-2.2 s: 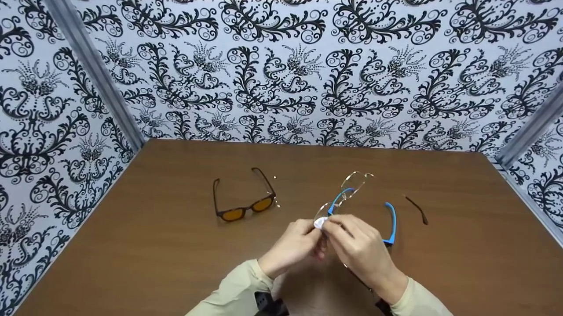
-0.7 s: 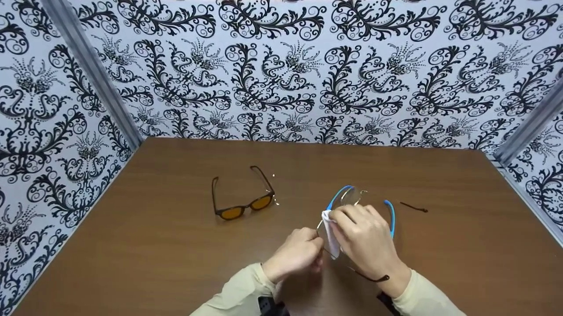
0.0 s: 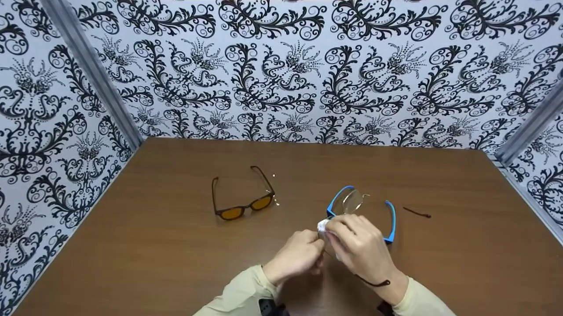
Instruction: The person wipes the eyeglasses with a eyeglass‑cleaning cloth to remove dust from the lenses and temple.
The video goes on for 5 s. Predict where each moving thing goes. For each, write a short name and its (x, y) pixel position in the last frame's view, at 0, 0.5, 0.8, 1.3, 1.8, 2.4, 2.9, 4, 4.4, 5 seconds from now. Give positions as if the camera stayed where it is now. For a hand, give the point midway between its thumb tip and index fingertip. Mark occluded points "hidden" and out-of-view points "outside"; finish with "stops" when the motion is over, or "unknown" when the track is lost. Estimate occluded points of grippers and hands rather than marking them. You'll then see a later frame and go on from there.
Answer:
thin metal-framed clear eyeglasses: (347, 212) (340, 214) (338, 217) (337, 216) (337, 213) (338, 212) (341, 212) (340, 211) (341, 213) (338, 199)
white cleaning cloth: (324, 226) (338, 237) (353, 220) (349, 226) (350, 216) (353, 212) (362, 214) (353, 216) (357, 210) (356, 212)
left hand: (326, 251) (319, 245) (317, 244) (316, 242) (314, 240) (317, 240) (318, 241) (320, 241) (321, 242) (315, 234)
right hand: (328, 232) (344, 231) (362, 214) (354, 214) (358, 208) (361, 204) (372, 203) (361, 205) (367, 202) (365, 208)

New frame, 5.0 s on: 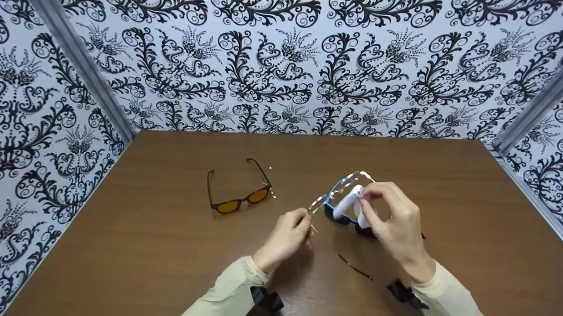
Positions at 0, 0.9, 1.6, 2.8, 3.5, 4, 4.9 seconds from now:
thin metal-framed clear eyeglasses: (335, 191) (293, 171) (300, 171) (320, 187) (322, 190) (306, 173) (296, 168)
white cleaning cloth: (354, 205) (381, 192) (384, 202) (359, 194) (358, 189) (356, 202) (344, 205)
left hand: (312, 227) (272, 201) (277, 201) (291, 211) (294, 214) (281, 201) (274, 194)
right hand: (363, 200) (404, 186) (402, 188) (362, 179) (362, 174) (358, 187) (352, 189)

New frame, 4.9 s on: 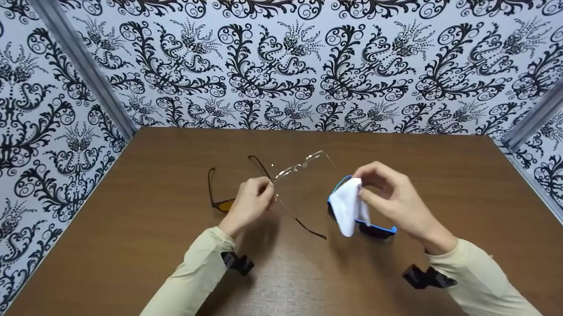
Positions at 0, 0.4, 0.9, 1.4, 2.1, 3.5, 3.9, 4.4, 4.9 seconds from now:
thin metal-framed clear eyeglasses: (299, 166) (305, 168) (307, 171) (315, 180) (319, 183) (319, 180) (324, 185) (333, 195) (334, 193)
white cleaning cloth: (348, 205) (347, 209) (351, 210) (346, 193) (347, 199) (335, 241) (327, 257) (312, 242) (315, 225)
left hand: (276, 193) (279, 196) (280, 199) (286, 206) (286, 208) (293, 208) (298, 212) (303, 218) (310, 219)
right hand: (357, 189) (352, 197) (359, 200) (355, 183) (357, 188) (347, 232) (338, 243) (321, 233) (319, 217)

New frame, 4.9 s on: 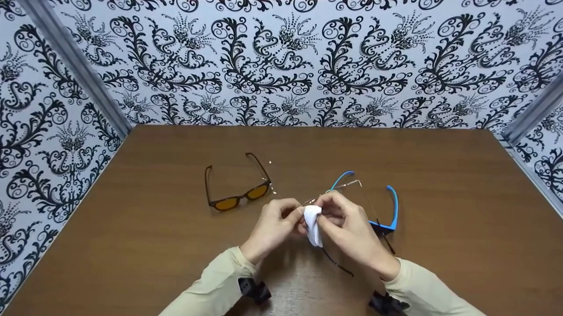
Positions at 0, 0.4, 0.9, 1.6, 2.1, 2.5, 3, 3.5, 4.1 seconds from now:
thin metal-framed clear eyeglasses: (333, 190) (324, 183) (315, 173) (304, 168) (310, 169) (315, 181) (321, 183) (316, 180) (306, 172)
white cleaning cloth: (313, 224) (317, 237) (322, 253) (338, 233) (310, 249) (309, 251) (297, 241) (301, 241) (319, 244)
left hand: (308, 217) (301, 210) (288, 203) (281, 198) (285, 199) (291, 210) (297, 221) (293, 217) (285, 208)
right hand: (318, 215) (320, 228) (332, 246) (350, 228) (322, 245) (321, 246) (307, 235) (313, 238) (338, 242)

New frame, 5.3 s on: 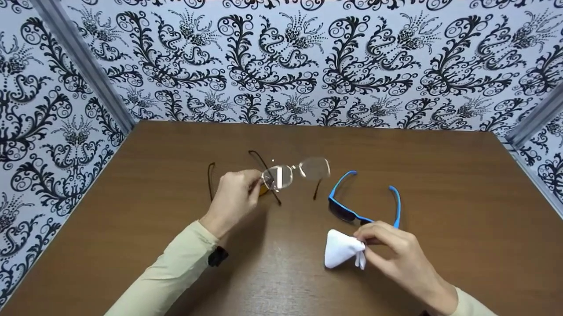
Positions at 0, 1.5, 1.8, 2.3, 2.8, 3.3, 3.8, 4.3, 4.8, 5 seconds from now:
thin metal-framed clear eyeglasses: (295, 169) (296, 221) stops
white cleaning cloth: (343, 249) (374, 226) (381, 221) (385, 223) (386, 225) (386, 225) (390, 226) (397, 221) (376, 193) (371, 193)
blue-framed sunglasses: (360, 218) (360, 218) (360, 218) (360, 218) (360, 218) (366, 217) (377, 204) (379, 172) (375, 173) (368, 171)
left hand: (261, 186) (269, 213) (287, 203) (332, 197) (341, 202) (336, 202) (345, 205) (341, 192) (339, 203) (336, 204)
right hand: (361, 246) (396, 223) (404, 218) (410, 220) (411, 221) (410, 222) (414, 222) (420, 214) (388, 181) (374, 182)

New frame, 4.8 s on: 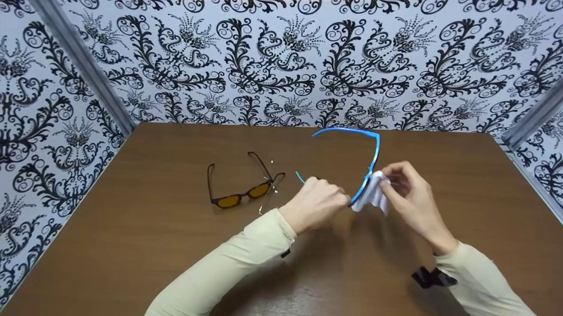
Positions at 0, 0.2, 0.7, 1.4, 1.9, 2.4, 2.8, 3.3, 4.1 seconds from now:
white cleaning cloth: (372, 193) (367, 193) (349, 210) (348, 215) (359, 203) (361, 218) (361, 203) (359, 224) (355, 232)
blue-framed sunglasses: (369, 173) (363, 171) (349, 170) (348, 175) (355, 183) (351, 183) (355, 188) (349, 182) (351, 186)
left hand: (336, 204) (333, 204) (328, 213) (326, 218) (329, 223) (331, 225) (333, 230) (328, 227) (328, 231)
right hand: (384, 182) (370, 182) (349, 213) (346, 218) (355, 203) (356, 216) (358, 202) (354, 218) (351, 229)

